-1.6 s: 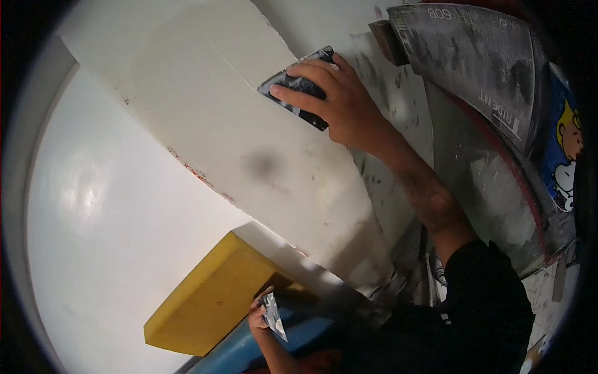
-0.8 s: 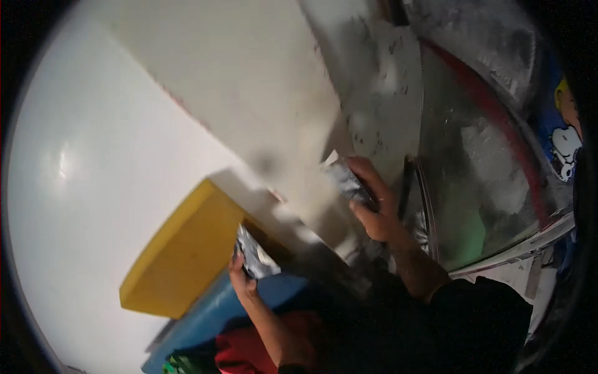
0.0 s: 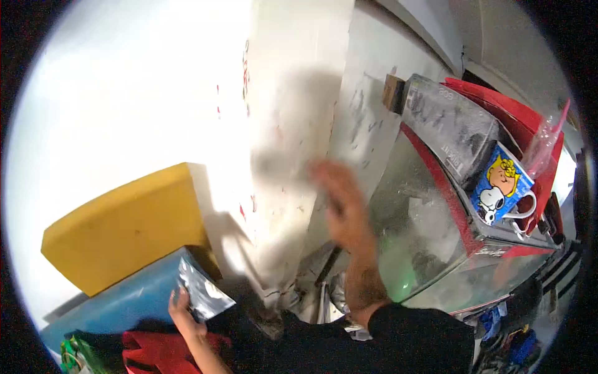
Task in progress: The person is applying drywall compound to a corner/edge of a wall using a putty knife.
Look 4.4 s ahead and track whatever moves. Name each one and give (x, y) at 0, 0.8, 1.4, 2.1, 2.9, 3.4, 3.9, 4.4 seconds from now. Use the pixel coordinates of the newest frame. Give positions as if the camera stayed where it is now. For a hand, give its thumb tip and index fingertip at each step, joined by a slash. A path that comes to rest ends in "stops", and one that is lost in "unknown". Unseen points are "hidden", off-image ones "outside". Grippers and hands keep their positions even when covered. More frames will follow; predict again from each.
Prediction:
wide steel putty knife with dark blue grip: (313, 178) (307, 51) (299, 198) (264, 300) (247, 296) (266, 305) (283, 281) (350, 124)
shiny steel putty knife with green-black grip: (202, 292) (221, 320) (229, 317) (225, 310) (229, 292) (218, 280) (232, 304) (227, 304)
left hand: (185, 288)/(184, 281) (209, 318)/(213, 314) (214, 316)/(215, 307) (210, 306)/(209, 298) (220, 282)/(214, 278) (208, 271)/(204, 265) (236, 293)/(239, 288) (244, 301)/(252, 299)
right hand: (332, 203)/(309, 170) (317, 78)/(303, 34) (294, 214)/(285, 180) (277, 303)/(250, 288) (263, 301)/(240, 291) (280, 310)/(261, 299) (294, 287)/(285, 281) (362, 158)/(354, 110)

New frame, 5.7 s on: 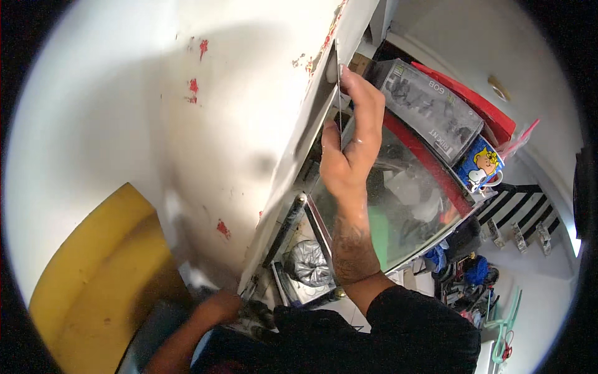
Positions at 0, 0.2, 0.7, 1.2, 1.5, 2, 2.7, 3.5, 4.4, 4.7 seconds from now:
wide steel putty knife with dark blue grip: (338, 93) (331, 101) (323, 124) (315, 147) (385, 126) (317, 125) (372, 115) (379, 122) (365, 92) (315, 130)
right hand: (339, 122)/(345, 73) (331, 126)/(337, 78) (322, 145)/(329, 99) (316, 169)/(320, 131) (368, 153)/(394, 111) (316, 146)/(318, 109) (367, 145)/(389, 101) (362, 146)/(387, 107) (359, 107)/(372, 66) (320, 162)/(326, 109)

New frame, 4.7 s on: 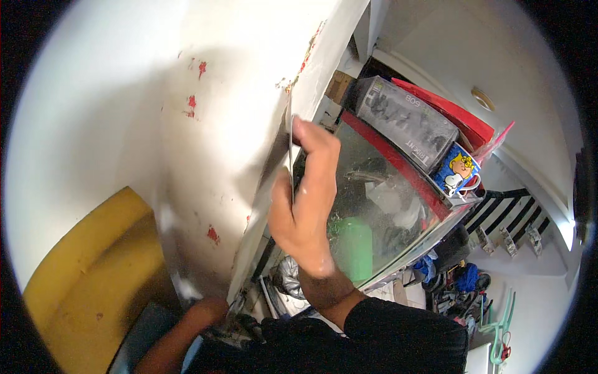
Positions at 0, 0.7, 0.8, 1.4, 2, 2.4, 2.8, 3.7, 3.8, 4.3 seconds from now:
wide steel putty knife with dark blue grip: (291, 140) (296, 130) (297, 135) (313, 95) (285, 166) (301, 142) (259, 203) (301, 193) (320, 181) (259, 193)
right hand: (295, 170)/(299, 121) (301, 155)/(304, 102) (313, 162)/(319, 110) (314, 121)/(327, 74) (294, 192)/(296, 142) (300, 166)/(313, 122) (277, 223)/(282, 174) (301, 216)/(311, 171) (313, 205)/(326, 160) (263, 213)/(278, 166)

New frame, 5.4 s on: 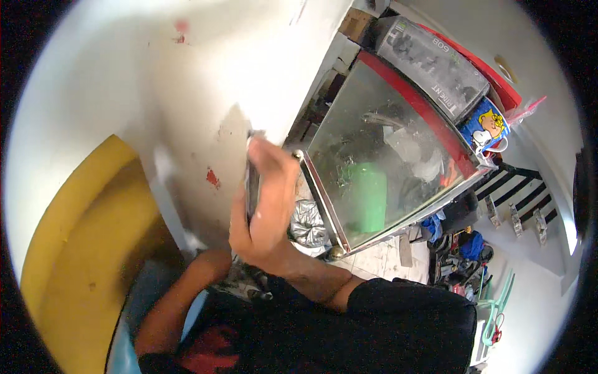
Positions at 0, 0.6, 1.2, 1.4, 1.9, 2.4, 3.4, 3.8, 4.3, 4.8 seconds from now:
wide steel putty knife with dark blue grip: (251, 178) (309, 85) (383, 86) (352, 46) (300, 131) (390, 53) (369, 35) (298, 66) (338, 181) (265, 235)
shiny steel putty knife with green-black grip: (234, 287) (231, 287) (234, 286) (230, 285) (229, 287) (231, 286) (229, 284) (228, 285) (254, 281) (229, 284)
left hand: (223, 265)/(222, 265) (225, 259)/(225, 257) (230, 265)/(228, 260) (227, 267)/(227, 261) (226, 263)/(226, 257) (222, 270)/(223, 262) (226, 261)/(225, 258) (222, 266)/(224, 259) (248, 273)/(249, 265) (212, 294)/(198, 288)
right hand: (256, 188)/(262, 137) (304, 105)/(323, 65) (373, 106)/(392, 70) (344, 65)/(364, 28) (327, 156)/(337, 96) (388, 72)/(408, 34) (369, 56)/(383, 17) (310, 108)/(324, 35) (361, 187)/(344, 159) (287, 245)/(265, 217)

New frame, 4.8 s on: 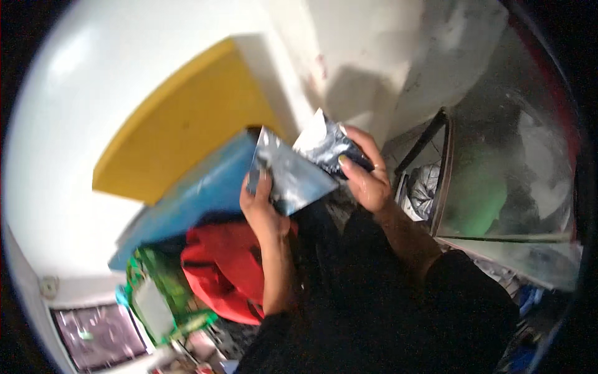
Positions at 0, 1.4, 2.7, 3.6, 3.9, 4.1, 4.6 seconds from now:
wide steel putty knife with dark blue grip: (327, 145) (331, 159) hidden outside outside (362, 8) hidden
shiny steel putty knife with green-black grip: (288, 175) (279, 209) (300, 183) stops
left hand: (266, 173)/(263, 165) (252, 219)/(249, 208) (310, 179)/(317, 175) (313, 178)/(326, 174) stops
right hand: (343, 165)/(337, 131) (340, 173)/(321, 147) unknown

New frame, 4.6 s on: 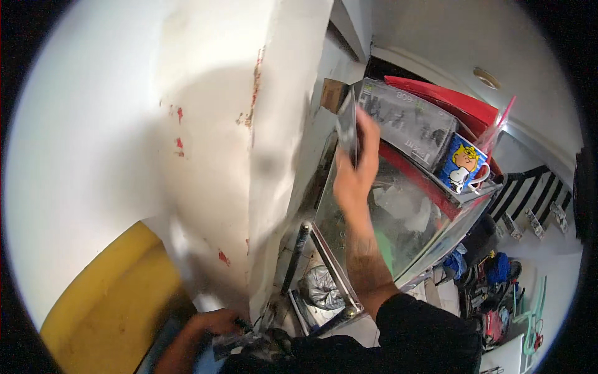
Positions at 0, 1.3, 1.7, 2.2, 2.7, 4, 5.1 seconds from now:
wide steel putty knife with dark blue grip: (349, 126) (347, 51) (316, 33) (374, 38) (315, 8) (296, 242) (277, 279)
left hand: (241, 334)/(243, 326) (242, 327)/(243, 317) (242, 328)/(243, 320) (244, 326)/(246, 318) (241, 329)/(240, 319) (237, 333)/(242, 322) (238, 344)/(224, 336)
right hand: (344, 148)/(354, 109) (348, 62)/(350, 32) (311, 53)/(324, 20) (367, 60)/(381, 19) (308, 25)/outside (311, 260)/(293, 219) (292, 279)/(284, 268)

